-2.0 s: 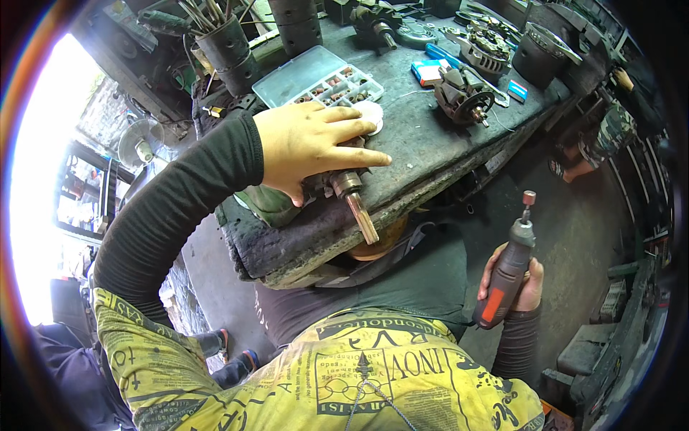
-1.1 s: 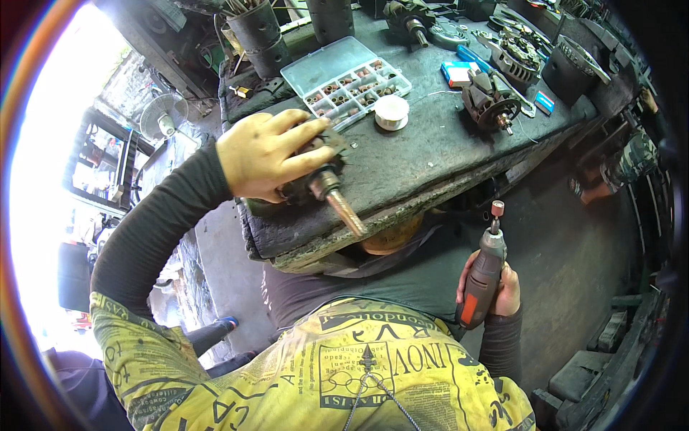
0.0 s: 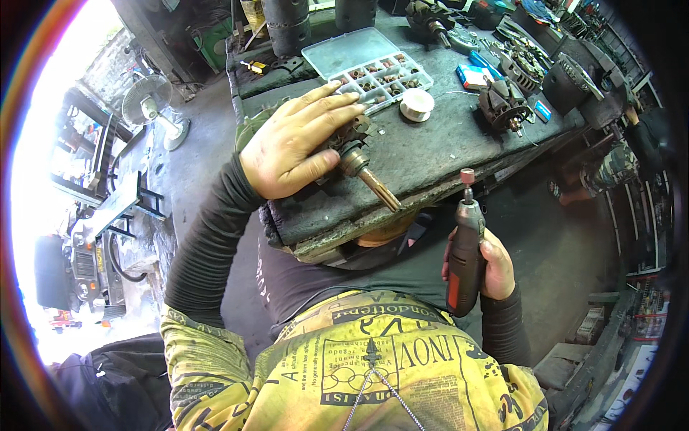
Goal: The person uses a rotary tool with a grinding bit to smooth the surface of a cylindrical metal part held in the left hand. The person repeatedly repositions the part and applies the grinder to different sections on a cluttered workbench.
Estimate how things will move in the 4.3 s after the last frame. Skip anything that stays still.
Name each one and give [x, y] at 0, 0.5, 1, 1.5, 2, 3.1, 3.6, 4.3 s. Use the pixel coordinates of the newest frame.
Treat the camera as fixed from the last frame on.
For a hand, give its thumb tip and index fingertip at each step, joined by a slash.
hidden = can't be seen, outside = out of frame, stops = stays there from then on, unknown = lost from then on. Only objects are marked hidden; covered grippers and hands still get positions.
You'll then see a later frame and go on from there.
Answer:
grey rotary tool with sanding drum: [466, 254] [443, 243] [446, 238] [449, 245] [474, 264] [434, 228] stops
left hand: [338, 162]/[362, 104] [327, 135]/[345, 110] [322, 135]/[339, 111] [325, 129]/[343, 110] [318, 136]/[339, 115] [323, 138]/[346, 113] stops
right hand: [487, 239]/[452, 235] [455, 226]/[421, 229] [459, 221]/[423, 225] [462, 223]/[432, 237] [479, 287]/[460, 244] [441, 284]/[448, 204] stops

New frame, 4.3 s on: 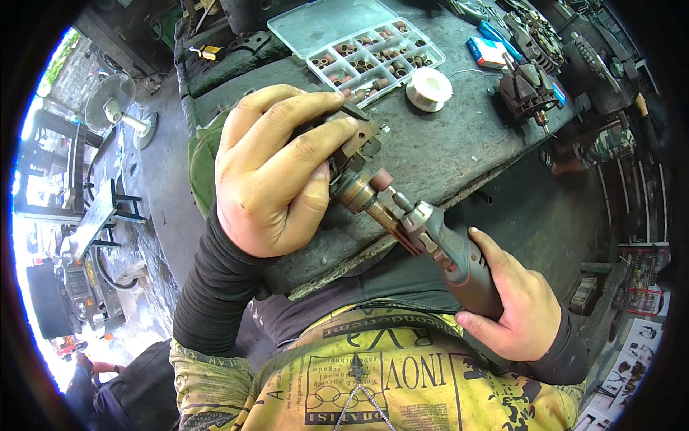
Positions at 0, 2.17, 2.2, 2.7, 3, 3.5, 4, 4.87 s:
grey rotary tool with sanding drum: [454, 256] [454, 261] [459, 259] [473, 240] [470, 237] [467, 228] [453, 243] [452, 243]
left hand: [313, 165]/[345, 121] [313, 168]/[337, 122] [314, 168]/[337, 122] [313, 169]/[333, 120] [316, 167]/[329, 119] stops
right hand: [459, 319]/[473, 229] [467, 325]/[481, 232] [470, 322]/[486, 228] [489, 295]/[496, 207] [490, 285]/[489, 202] [487, 279]/[483, 200] [482, 286]/[472, 211] [480, 284]/[472, 209]

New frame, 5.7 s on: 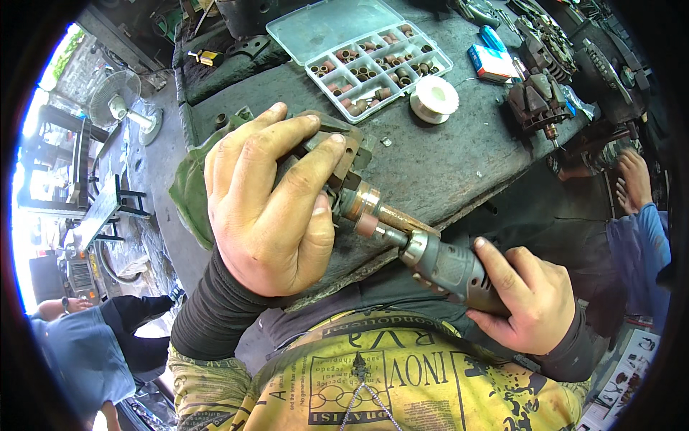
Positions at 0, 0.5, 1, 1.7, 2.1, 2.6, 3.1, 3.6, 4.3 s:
grey rotary tool with sanding drum: [452, 269] [456, 270] [465, 261] [450, 270] [460, 251] [450, 260] [453, 253] [461, 240] [455, 246]
left hand: [315, 198]/[330, 140] [314, 198]/[330, 140] [305, 193]/[323, 140] [303, 192]/[321, 138] [301, 192]/[322, 138] [301, 192]/[323, 139] [300, 192]/[325, 140] [301, 195]/[323, 142] [306, 208]/[324, 146]
right hand: [482, 312]/[476, 239] [482, 313]/[477, 240] [483, 312]/[480, 239] [480, 312]/[473, 239] [481, 301]/[478, 227] [480, 300]/[474, 226] [482, 297]/[475, 220] [480, 300]/[481, 217] [480, 296]/[475, 217]

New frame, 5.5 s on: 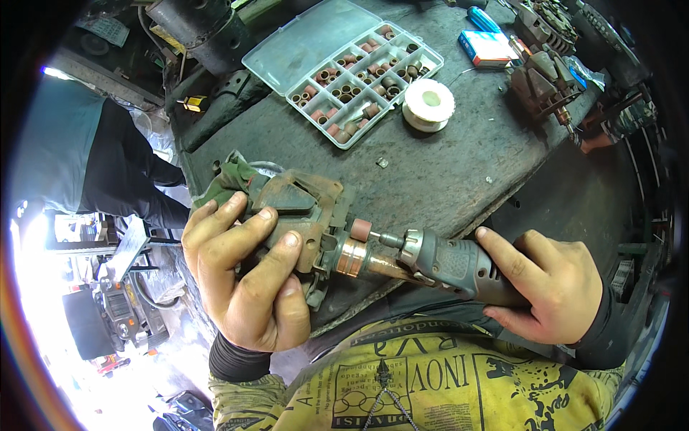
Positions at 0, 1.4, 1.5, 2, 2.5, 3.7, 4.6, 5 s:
grey rotary tool with sanding drum: [454, 265] [458, 272] [453, 293] [457, 282] [467, 269] [486, 240] [471, 258] [482, 246]
metal alternator rotor with shaft: [293, 232] [294, 228] [295, 229] [297, 228] [304, 214] [324, 190] stops
left hand: [288, 273]/[292, 238] [288, 270]/[295, 235] [288, 269]/[294, 234] [291, 260]/[293, 222] [291, 216]/[303, 177] [356, 117]/[354, 122] stops
right hand: [497, 315]/[478, 239] [497, 321]/[478, 250] [496, 326]/[475, 257] [495, 325]/[478, 260] [496, 318]/[482, 248] [506, 293]/[506, 212] [500, 300]/[492, 228] [504, 298]/[498, 223]

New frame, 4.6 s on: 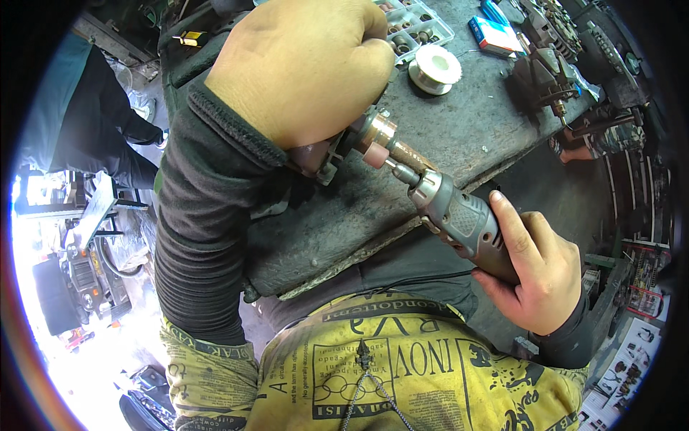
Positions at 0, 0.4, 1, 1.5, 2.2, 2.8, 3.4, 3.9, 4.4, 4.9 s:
grey rotary tool with sanding drum: [465, 222] [476, 210] [478, 209] [470, 220] [481, 210] [474, 218] [473, 216] [476, 216] [463, 227] [474, 215]
left hand: [384, 46]/[376, 58] [383, 48]/[373, 62] [378, 50]/[375, 58] [359, 48]/[359, 45] [360, 48]/[360, 46] [364, 49]/[360, 46] [362, 47]/[360, 45] [375, 47]/[371, 50] [378, 46]/[373, 47] [386, 49]/[375, 56]

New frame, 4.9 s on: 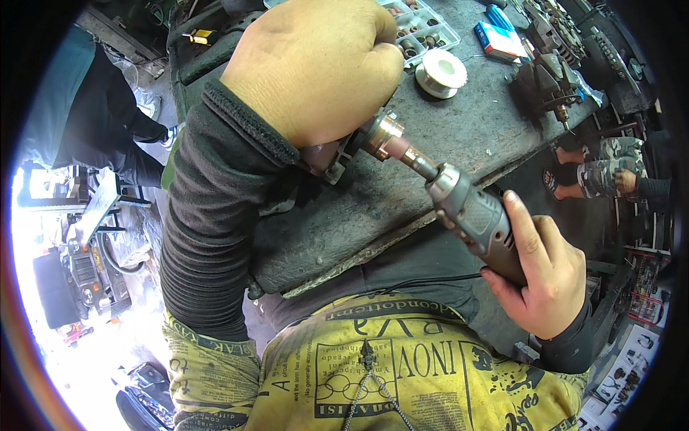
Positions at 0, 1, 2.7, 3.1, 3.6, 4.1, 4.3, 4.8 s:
grey rotary tool with sanding drum: [477, 218] [467, 215] [463, 222] [469, 214] [467, 213] [478, 198] [468, 205] [465, 211]
right hand: [494, 274]/[500, 194] [493, 273]/[493, 188] [493, 276]/[490, 193] [496, 270]/[498, 185] [494, 269]/[494, 182] [495, 265]/[498, 176] [495, 265]/[497, 178] [493, 266]/[492, 180]

